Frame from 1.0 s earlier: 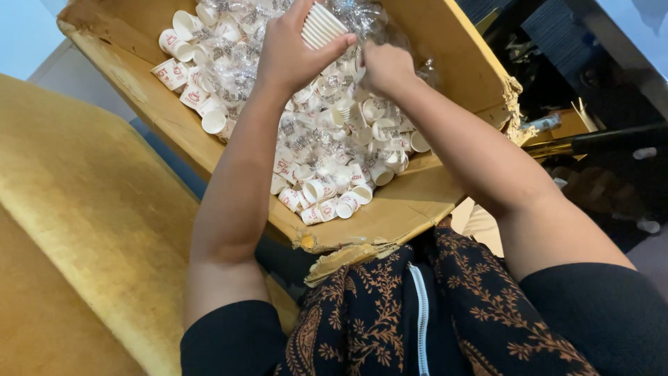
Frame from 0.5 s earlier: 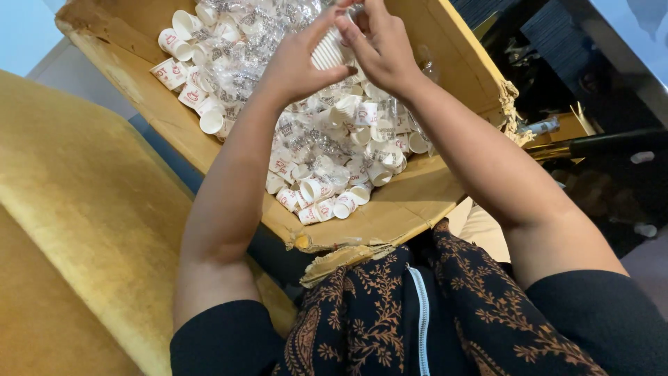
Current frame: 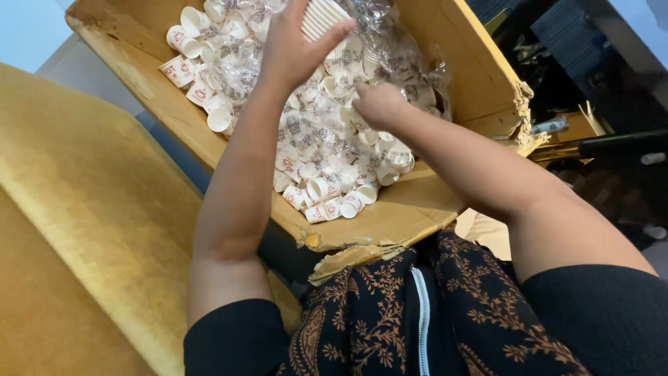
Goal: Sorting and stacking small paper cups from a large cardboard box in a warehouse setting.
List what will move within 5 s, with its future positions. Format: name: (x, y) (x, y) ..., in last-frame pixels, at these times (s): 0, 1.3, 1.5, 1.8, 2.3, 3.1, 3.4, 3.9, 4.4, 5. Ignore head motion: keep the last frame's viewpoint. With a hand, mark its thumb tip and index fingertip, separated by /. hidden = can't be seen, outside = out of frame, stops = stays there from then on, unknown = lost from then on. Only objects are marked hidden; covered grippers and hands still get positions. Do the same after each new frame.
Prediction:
stack of nested white paper cups: (323, 19) (325, 26) (334, 34) (331, 39) (338, 30) (332, 16) (345, 27) (337, 44) (342, 24) (346, 28)
small white paper cup: hidden (370, 22) (348, 4) hidden hidden hidden hidden hidden hidden hidden
small white paper cup: hidden hidden hidden hidden hidden hidden (361, 96) (364, 15) hidden hidden
left hand: (351, 29)/(328, 2) (355, 42)/outside (354, 53)/outside (350, 61)/outside (361, 49)/outside (352, 28)/outside (363, 43)/outside (354, 67)/outside (358, 46)/outside (361, 49)/outside
right hand: (362, 109)/(361, 96) (359, 54)/(374, 17) outside (357, 25)/(349, 4) (365, 100)/(368, 64) (359, 103)/(357, 92) (364, 112)/(362, 103) (368, 13)/(373, 3) (362, 115)/(358, 102) (363, 138)/(353, 118)

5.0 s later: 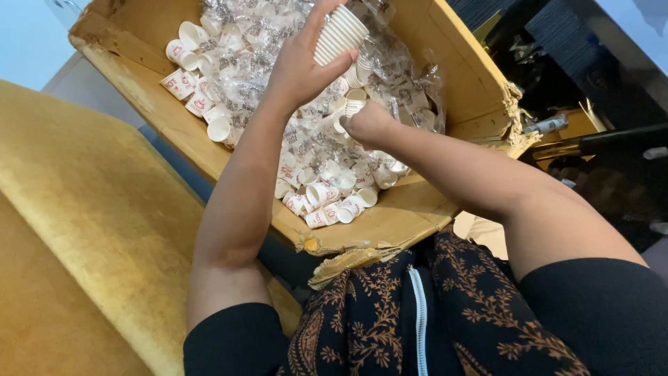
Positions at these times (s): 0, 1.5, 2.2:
right hand: (362, 141)/(352, 122) (378, 16)/(367, 23) outside/(382, 6)

